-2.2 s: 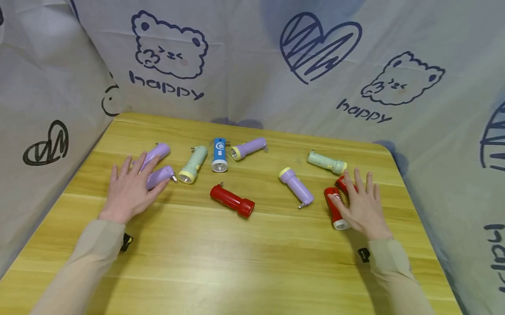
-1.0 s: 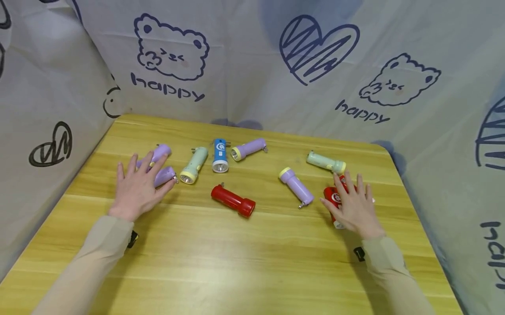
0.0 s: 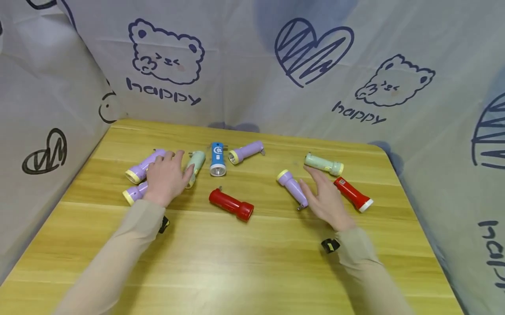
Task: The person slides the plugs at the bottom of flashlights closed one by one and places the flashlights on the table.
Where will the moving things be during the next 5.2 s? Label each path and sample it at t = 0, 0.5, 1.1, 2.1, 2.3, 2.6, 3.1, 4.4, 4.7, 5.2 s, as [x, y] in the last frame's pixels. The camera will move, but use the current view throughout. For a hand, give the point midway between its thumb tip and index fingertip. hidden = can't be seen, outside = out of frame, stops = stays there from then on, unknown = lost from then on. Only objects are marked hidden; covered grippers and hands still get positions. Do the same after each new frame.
mint green flashlight: [195, 166] [197, 162] [197, 162] [203, 158] [210, 159] [223, 164] [236, 173] [243, 174] stops
left hand: [189, 159] [198, 163] [196, 170] [202, 165] [210, 165] [222, 169] [235, 175] [241, 178] stops
right hand: [298, 173] [278, 168] [263, 174] [259, 171] [259, 170] [257, 168] [255, 166] [250, 166] stops

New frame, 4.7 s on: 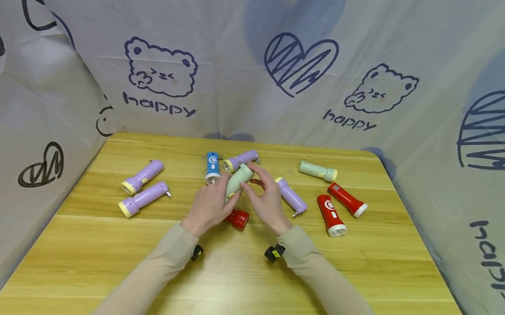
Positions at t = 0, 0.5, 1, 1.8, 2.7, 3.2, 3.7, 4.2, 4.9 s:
mint green flashlight: [238, 180] [238, 180] [240, 179] [239, 178] [238, 182] [237, 183] [235, 184] [218, 167] [194, 149]
left hand: [235, 185] [236, 184] [237, 183] [235, 181] [234, 185] [235, 186] [234, 185] [219, 169] [196, 154]
right hand: [243, 172] [242, 172] [244, 172] [246, 175] [246, 176] [245, 177] [246, 178] [251, 180] [247, 185]

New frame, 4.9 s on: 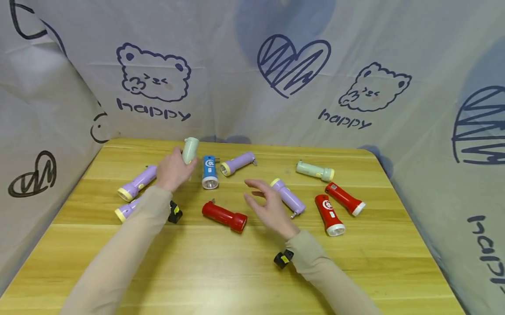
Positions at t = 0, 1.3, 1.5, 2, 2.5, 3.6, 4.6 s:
mint green flashlight: [189, 153] [187, 169] stops
blue flashlight: [210, 172] [210, 172] [210, 172] [210, 172] [213, 164] [221, 165] [226, 174]
left hand: [192, 158] [193, 173] [192, 168] [209, 160] [217, 174] [220, 169] [233, 174]
right hand: [243, 187] [239, 193] [240, 193] [241, 192] [243, 193] [250, 193] [255, 175]

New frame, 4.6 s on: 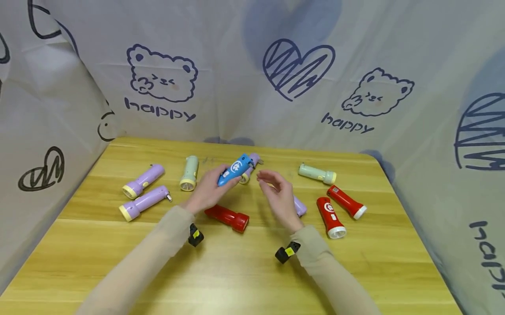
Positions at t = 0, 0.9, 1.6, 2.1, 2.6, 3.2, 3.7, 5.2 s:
blue flashlight: [233, 171] [242, 182] [243, 184] [246, 183] [244, 183] [243, 185] stops
left hand: [237, 174] [244, 183] [245, 184] [246, 184] [245, 184] [245, 184] [244, 185] [244, 191]

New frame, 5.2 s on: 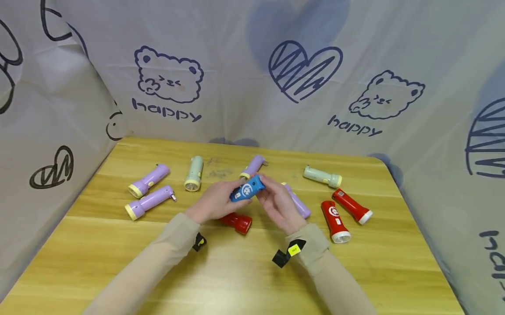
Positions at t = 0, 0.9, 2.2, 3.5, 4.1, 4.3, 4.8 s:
blue flashlight: [246, 190] [233, 170] [224, 175] stops
left hand: [248, 193] [235, 172] [225, 174] [227, 185] [225, 174] [225, 174] [220, 179]
right hand: [256, 175] [261, 179] [257, 186] [260, 189] [261, 182] [259, 176] [250, 169]

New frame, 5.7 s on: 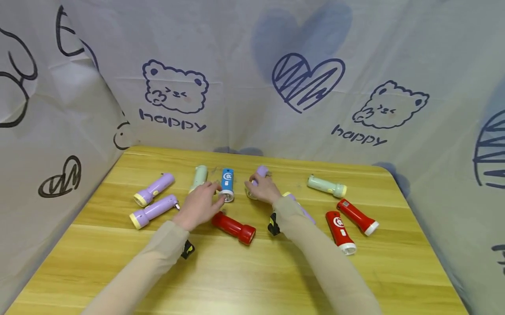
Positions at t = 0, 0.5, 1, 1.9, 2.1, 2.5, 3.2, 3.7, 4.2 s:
purple flashlight: [257, 179] [258, 185] [259, 190] [268, 189] [271, 191] [277, 201] [274, 206] [268, 208] [266, 207]
left hand: [224, 192] [225, 192] [227, 191] [233, 189] [234, 188] [239, 185] [258, 191] stops
right hand: [247, 180] [247, 187] [251, 188] [267, 185] [265, 190] [269, 198] stops

